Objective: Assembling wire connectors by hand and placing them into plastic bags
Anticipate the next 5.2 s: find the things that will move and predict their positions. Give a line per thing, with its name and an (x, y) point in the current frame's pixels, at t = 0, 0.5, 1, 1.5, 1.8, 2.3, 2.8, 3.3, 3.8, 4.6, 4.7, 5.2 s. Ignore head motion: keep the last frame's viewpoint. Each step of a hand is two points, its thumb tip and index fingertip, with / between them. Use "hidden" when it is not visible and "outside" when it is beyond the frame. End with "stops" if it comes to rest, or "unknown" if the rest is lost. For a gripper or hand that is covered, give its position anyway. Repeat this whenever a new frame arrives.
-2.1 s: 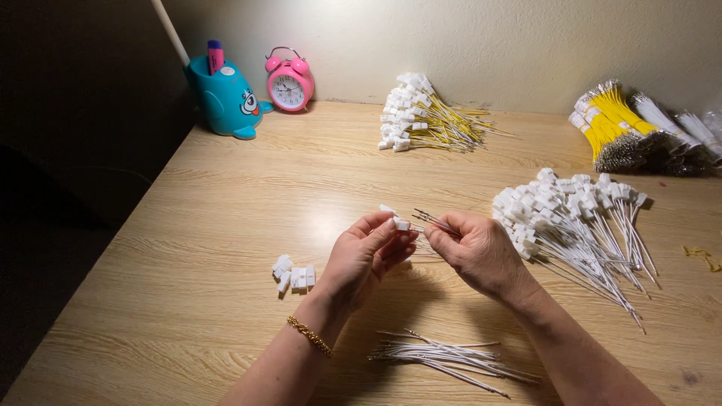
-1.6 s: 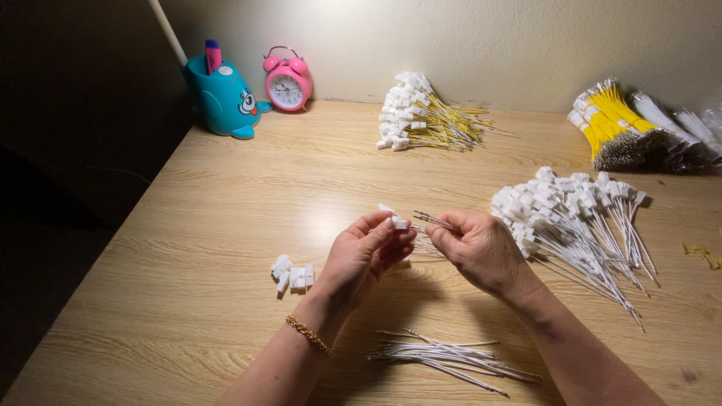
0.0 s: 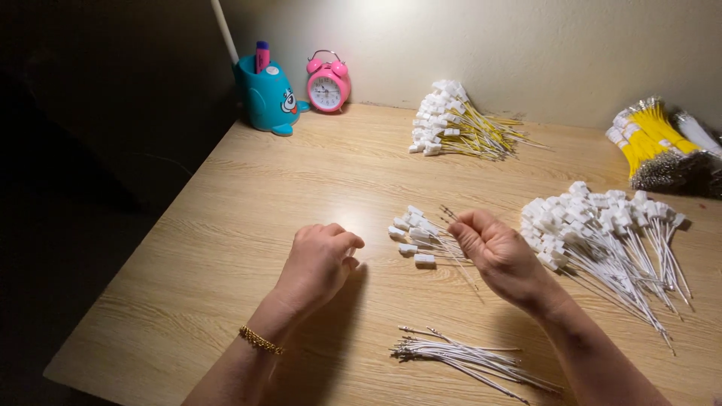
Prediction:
few white wires with metal tips: (457, 220) (459, 226) (458, 226) (459, 228) (460, 229) (460, 229) (457, 230) (459, 231) (465, 222) (447, 235) stops
white plastic connector: (371, 248) (427, 225) (426, 223) (430, 226) (429, 224) (429, 227) (428, 228) (441, 231) (424, 258) hidden hidden hidden
white plastic connector: (331, 267) (331, 267) (331, 267) (331, 267) (331, 267) (331, 267) (331, 267) (331, 267) (348, 257) (375, 240) (374, 241) (407, 230)
left hand: (354, 264)/(358, 248) (424, 217)/(425, 210) (422, 219)/(417, 213) (425, 221)/(419, 213) (424, 221)/(419, 213) (422, 222)/(422, 213) (421, 222)/(421, 214) (434, 227)/(431, 218) (334, 275)/(333, 250) (363, 239)/(370, 228) (364, 242)/(367, 223) (403, 233)/(403, 223)
right hand: (455, 225)/(450, 237) (453, 236)/(453, 242) (455, 243)/(453, 244) (457, 243)/(455, 247) (455, 240)/(457, 245) (456, 235)/(457, 240) (455, 237)/(453, 238) (455, 236)/(453, 238) (459, 226)/(451, 227) (450, 237)/(446, 241) stops

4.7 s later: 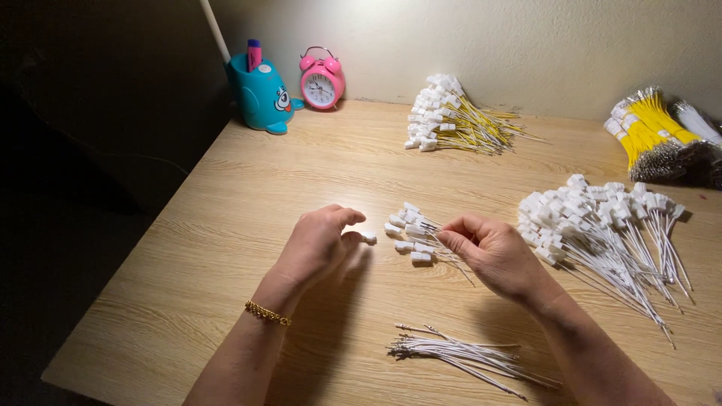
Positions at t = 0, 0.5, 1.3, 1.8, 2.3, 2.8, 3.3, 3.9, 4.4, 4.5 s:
few white wires with metal tips: (440, 230) (438, 232) (446, 221) (453, 219) (450, 221) (444, 226) (455, 215) (440, 234) (445, 226) (446, 226)
white plastic connector: (368, 237) (399, 225) (429, 234) (417, 222) (425, 221) (430, 226) hidden hidden hidden hidden
white plastic connector: hidden hidden (321, 264) (321, 264) (321, 264) (321, 264) hidden hidden (418, 220) (418, 220)
left hand: (358, 238)/(361, 219) (396, 229)/(397, 218) (430, 228)/(434, 225) (412, 219)/(416, 212) (416, 222)/(418, 217) (424, 226)/(423, 221) (321, 265)/(327, 241) (353, 253)/(351, 250) (410, 212)/(414, 209) (408, 214)/(411, 213)
right hand: (442, 233)/(438, 236) (443, 237)/(438, 238) (451, 220)/(445, 223) (447, 235)/(446, 232) (445, 236)/(447, 237) (443, 234)/(441, 235) (456, 216)/(446, 214) (438, 237)/(439, 234) (444, 230)/(439, 226) (445, 231)/(439, 229)

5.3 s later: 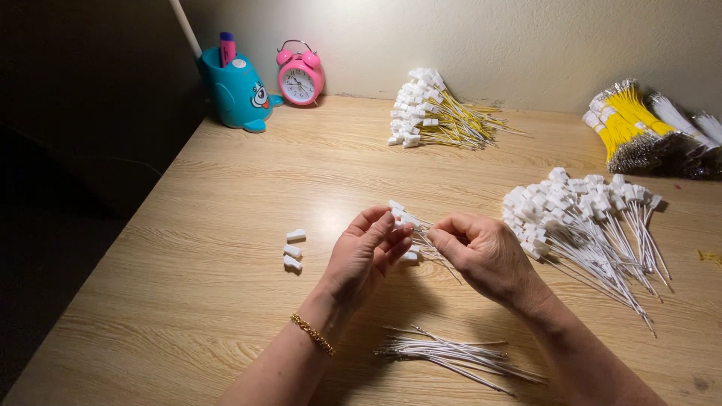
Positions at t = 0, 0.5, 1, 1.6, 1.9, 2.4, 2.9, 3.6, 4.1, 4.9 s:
bundle of loose white wires: (448, 353) (448, 353) (448, 353) (448, 353) (448, 353) (448, 353) (448, 353) (448, 353) (432, 349) (443, 319)
small bunch of white wires with connectors: (417, 239) (417, 239) (417, 239) (417, 239) (417, 239) (410, 235) (406, 227) (599, 208) hidden hidden
white plastic connector: (398, 222) (407, 225) (409, 226) (415, 229) (415, 223) hidden hidden hidden hidden hidden
left hand: (390, 215)/(389, 213) (399, 223)/(395, 215) (402, 224)/(395, 213) (409, 229)/(403, 218) (408, 223)/(401, 207) (357, 210)/(364, 196) (351, 208)/(357, 189) (353, 243)/(358, 218) (344, 357)/(349, 316) (363, 347)/(368, 312)
right hand: (431, 234)/(430, 238) (432, 234)/(432, 240) (433, 230)/(433, 233) (427, 233)/(424, 234) (427, 229)/(421, 220) (414, 263)/(426, 221) (410, 238)/(426, 235) (584, 213)/(610, 228) (425, 361)/(442, 340) (432, 348)/(455, 340)

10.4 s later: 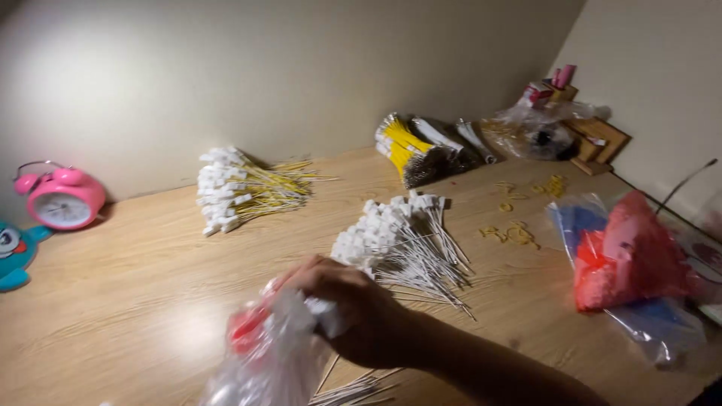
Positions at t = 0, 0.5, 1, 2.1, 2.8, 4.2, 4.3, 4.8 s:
knotted clear plastic bag with red contents: (269, 350) (330, 320) (303, 277) (347, 292) (314, 285) (289, 322) (283, 325) (282, 330)
right hand: (293, 315)/(284, 306) (323, 316)/(309, 299) (351, 293)/(330, 273) (355, 279)/(325, 279) (331, 296)/(316, 281) (314, 328)/(301, 320) (310, 323)/(296, 316) (311, 331)/(303, 310)

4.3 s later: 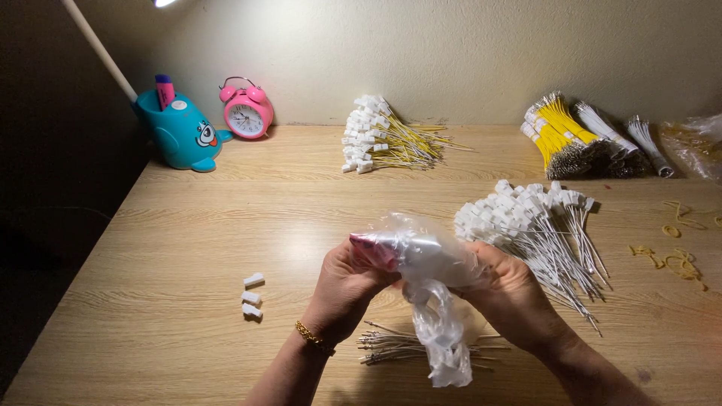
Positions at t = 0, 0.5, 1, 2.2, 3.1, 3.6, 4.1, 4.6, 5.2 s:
knotted clear plastic bag with red contents: (417, 259) (412, 264) (407, 248) (362, 246) (360, 240) (388, 262) (393, 266) (397, 273) (382, 255)
left hand: (403, 273)/(395, 261) (380, 255)/(377, 244) (362, 247)/(322, 216) (361, 249)/(361, 222) (360, 251)/(356, 233) (373, 234)/(365, 211) (365, 237)/(360, 207) (368, 222)/(366, 217) (360, 211)/(357, 219)
right hand: (447, 264)/(427, 257) (444, 272)/(436, 254) (453, 269)/(431, 241) (403, 284)/(395, 272) (407, 273)/(410, 251) (399, 236)/(408, 206) (377, 241)/(377, 218) (381, 221)/(374, 210) (369, 209)/(375, 211)

